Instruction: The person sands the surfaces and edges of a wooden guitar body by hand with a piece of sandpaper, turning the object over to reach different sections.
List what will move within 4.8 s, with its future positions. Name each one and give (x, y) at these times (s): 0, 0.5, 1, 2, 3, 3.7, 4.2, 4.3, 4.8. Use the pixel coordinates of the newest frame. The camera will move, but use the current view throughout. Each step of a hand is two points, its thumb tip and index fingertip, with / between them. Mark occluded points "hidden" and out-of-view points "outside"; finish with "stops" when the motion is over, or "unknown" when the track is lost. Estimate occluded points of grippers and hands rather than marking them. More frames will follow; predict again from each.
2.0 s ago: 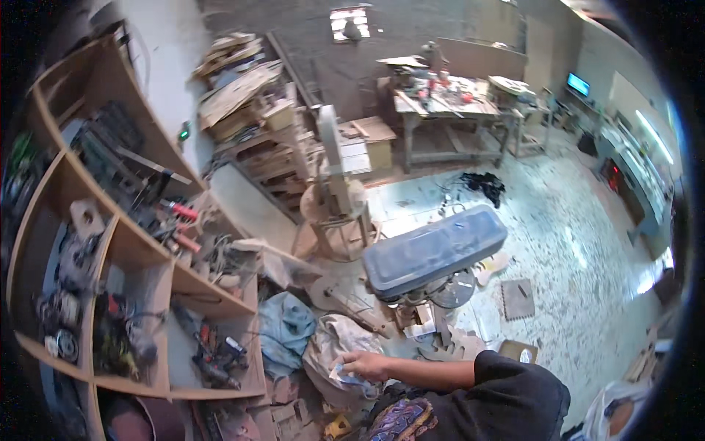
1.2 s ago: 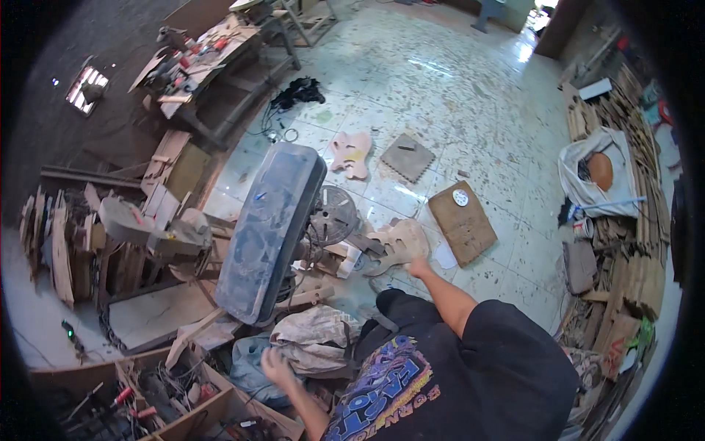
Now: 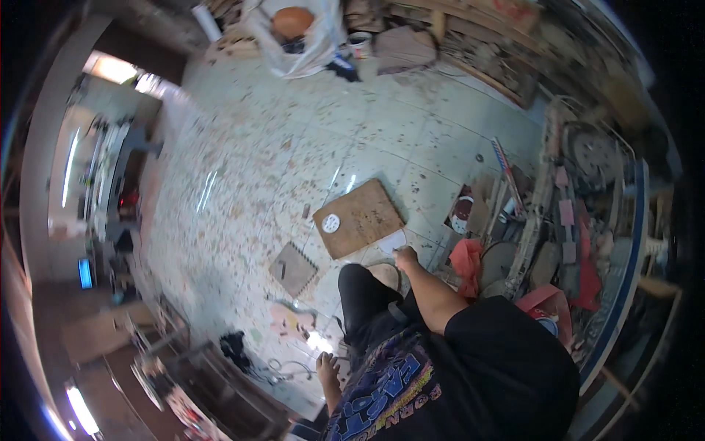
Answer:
folded sandpaper with blue-white backing: (395, 252) (412, 232) (438, 162) (530, 159) (624, 158) hidden hidden hidden (654, 279)
left hand: (324, 353)/(324, 351) (279, 269)/(278, 269) (326, 74)/(330, 77) (501, 49)/(494, 53) (612, 96)/(611, 102) (656, 169)/(652, 169) (659, 192)/(656, 190) (662, 203)/(659, 202) (673, 264)/(672, 263)
right hand: (390, 252)/(394, 256) (406, 228)/(409, 236) (443, 154)/(438, 154) (529, 155)/(522, 158) (625, 154)/(622, 153) (635, 205)/(634, 205) (644, 240)/(642, 238) (643, 244)/(641, 244) (654, 280)/(654, 277)

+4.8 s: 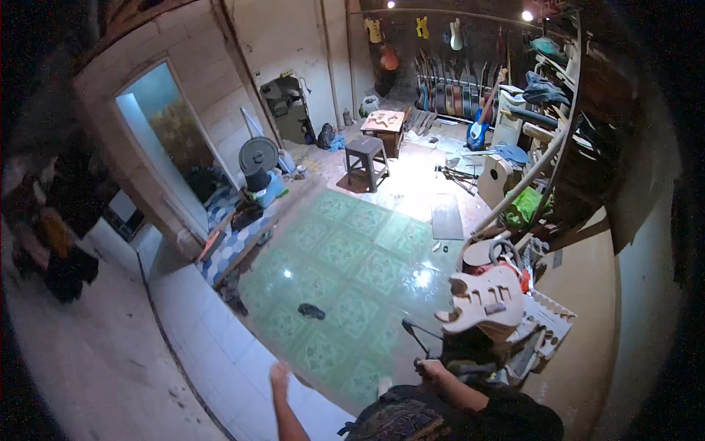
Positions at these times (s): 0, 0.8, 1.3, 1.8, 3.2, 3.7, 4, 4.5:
folded sandpaper with blue-white backing: (419, 365) (432, 265) (435, 205) (434, 164) (410, 127) (398, 128) (396, 127) (402, 106)
left hand: (287, 365)/(289, 367) (320, 224)/(315, 228) (358, 162)/(356, 166) (364, 172)/(364, 176) (366, 113)/(366, 116) (380, 124)/(378, 122) (379, 125)/(377, 123) (379, 104)/(377, 105)
right hand: (420, 363)/(418, 369) (425, 262)/(430, 269) (444, 214)/(447, 220) (433, 163)/(435, 166) (408, 126)/(410, 129) (394, 128)/(399, 128) (394, 127)/(399, 127) (398, 108)/(401, 108)

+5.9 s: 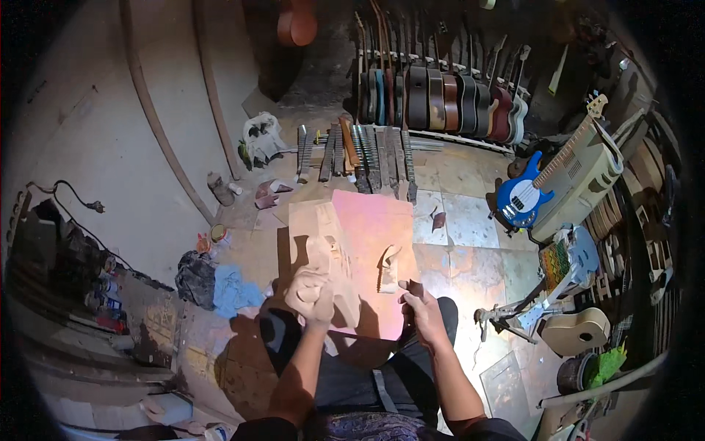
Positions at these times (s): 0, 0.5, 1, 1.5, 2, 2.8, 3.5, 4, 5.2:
unfinished wooden guitar body: (325, 259) (350, 262) (341, 265) (351, 261) (357, 262) stops
folded sandpaper with blue-white backing: (404, 287) (402, 287) (382, 254) (379, 262) (383, 270) (378, 264) (382, 253) (393, 254) (393, 259)
left hand: (333, 282)/(324, 286) (311, 257)/(307, 261) (320, 262)/(307, 250) (360, 260)/(347, 247) (371, 262)/(356, 249) (373, 256)/(359, 246) stops
right hand: (409, 293)/(401, 284) (395, 294)/(399, 279) (381, 271)/(379, 247) (378, 276)/(380, 253) (377, 285)/(380, 259) (379, 276)/(377, 251) (379, 278)/(377, 251) (385, 275)/(386, 249) (383, 280)/(386, 256)

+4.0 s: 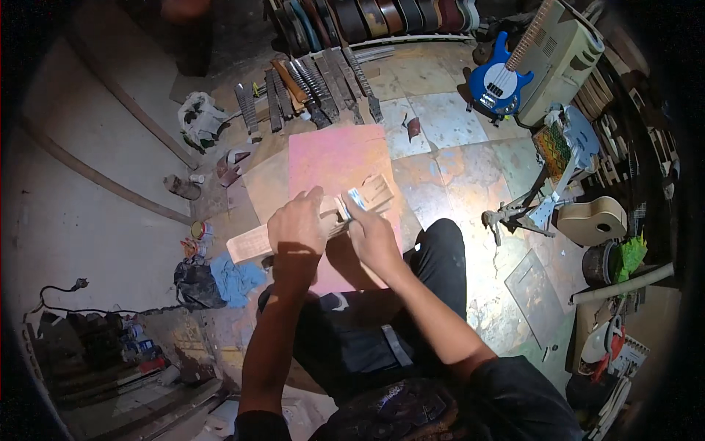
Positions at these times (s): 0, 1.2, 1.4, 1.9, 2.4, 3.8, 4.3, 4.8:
folded sandpaper with blue-white backing: (356, 201) (358, 206) (366, 197) (357, 201) (350, 200) (332, 204) (337, 194) (351, 189)

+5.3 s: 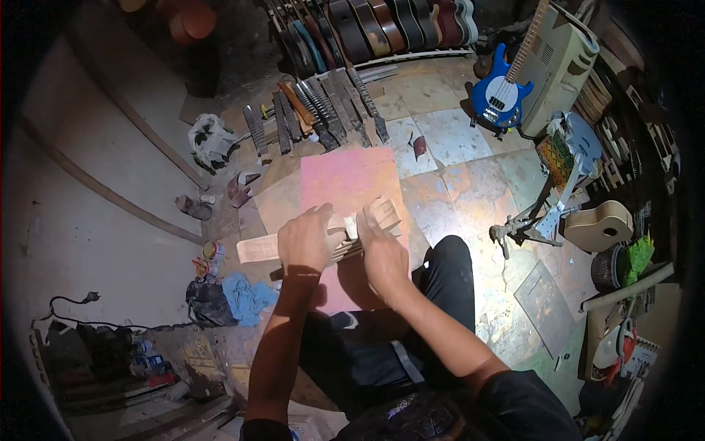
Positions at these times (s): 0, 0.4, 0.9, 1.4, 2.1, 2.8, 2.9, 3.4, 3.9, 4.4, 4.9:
unfinished wooden guitar body: (328, 237) (327, 237) (331, 239) (329, 239) (328, 243) (329, 241) (329, 239) (337, 243) (339, 243) (329, 248) (312, 256)
folded sandpaper with blue-white backing: (363, 215) (364, 217) (366, 214) (365, 212) (343, 223) (344, 238) (347, 251) (377, 279) (397, 274) (388, 281) (389, 266)
left hand: (341, 230)/(323, 222) (338, 227)/(324, 219) (341, 229)/(326, 223) (339, 232)/(324, 222) (336, 234)/(321, 225) (337, 235)/(319, 224) (331, 231)/(317, 221) (332, 237)/(335, 224) (330, 237)/(333, 222) (312, 251)/(305, 231) (291, 258)/(294, 241)
right hand: (371, 248)/(361, 218) (374, 249)/(365, 221) (372, 245)/(359, 215) (371, 249)/(359, 224) (356, 256)/(342, 221) (358, 253)/(341, 228) (371, 263)/(353, 240) (392, 287)/(379, 276) (409, 281)/(409, 279) (402, 286)/(385, 277) (391, 268)/(383, 249)

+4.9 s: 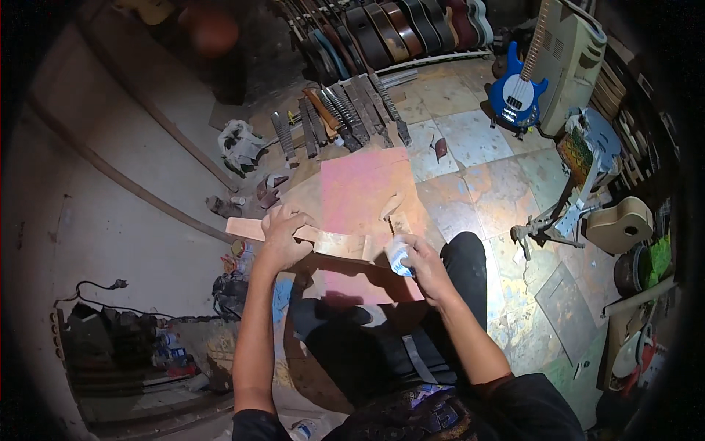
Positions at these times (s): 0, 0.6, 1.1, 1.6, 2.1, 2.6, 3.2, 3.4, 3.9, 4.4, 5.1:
unfinished wooden guitar body: (327, 245) (316, 229) (319, 212) (340, 230) (343, 226) (336, 230) stops
folded sandpaper with blue-white backing: (399, 256) (349, 245) (388, 261) (407, 262) (396, 228) (383, 214) (380, 208) (381, 211) (382, 211) (380, 209) (380, 206)
left hand: (308, 247)/(311, 231) (359, 261)/(326, 237) (324, 229)/(306, 212) (342, 238)/(338, 213) (360, 226)/(339, 203) (367, 218)/(344, 211) (363, 216)/(340, 205) stops
right hand: (400, 257)/(394, 239) (330, 257)/(344, 240) (377, 261)/(385, 253) (407, 252)/(404, 256) (393, 228)/(394, 230) (373, 213)/(385, 216) (372, 208)/(382, 210) stops

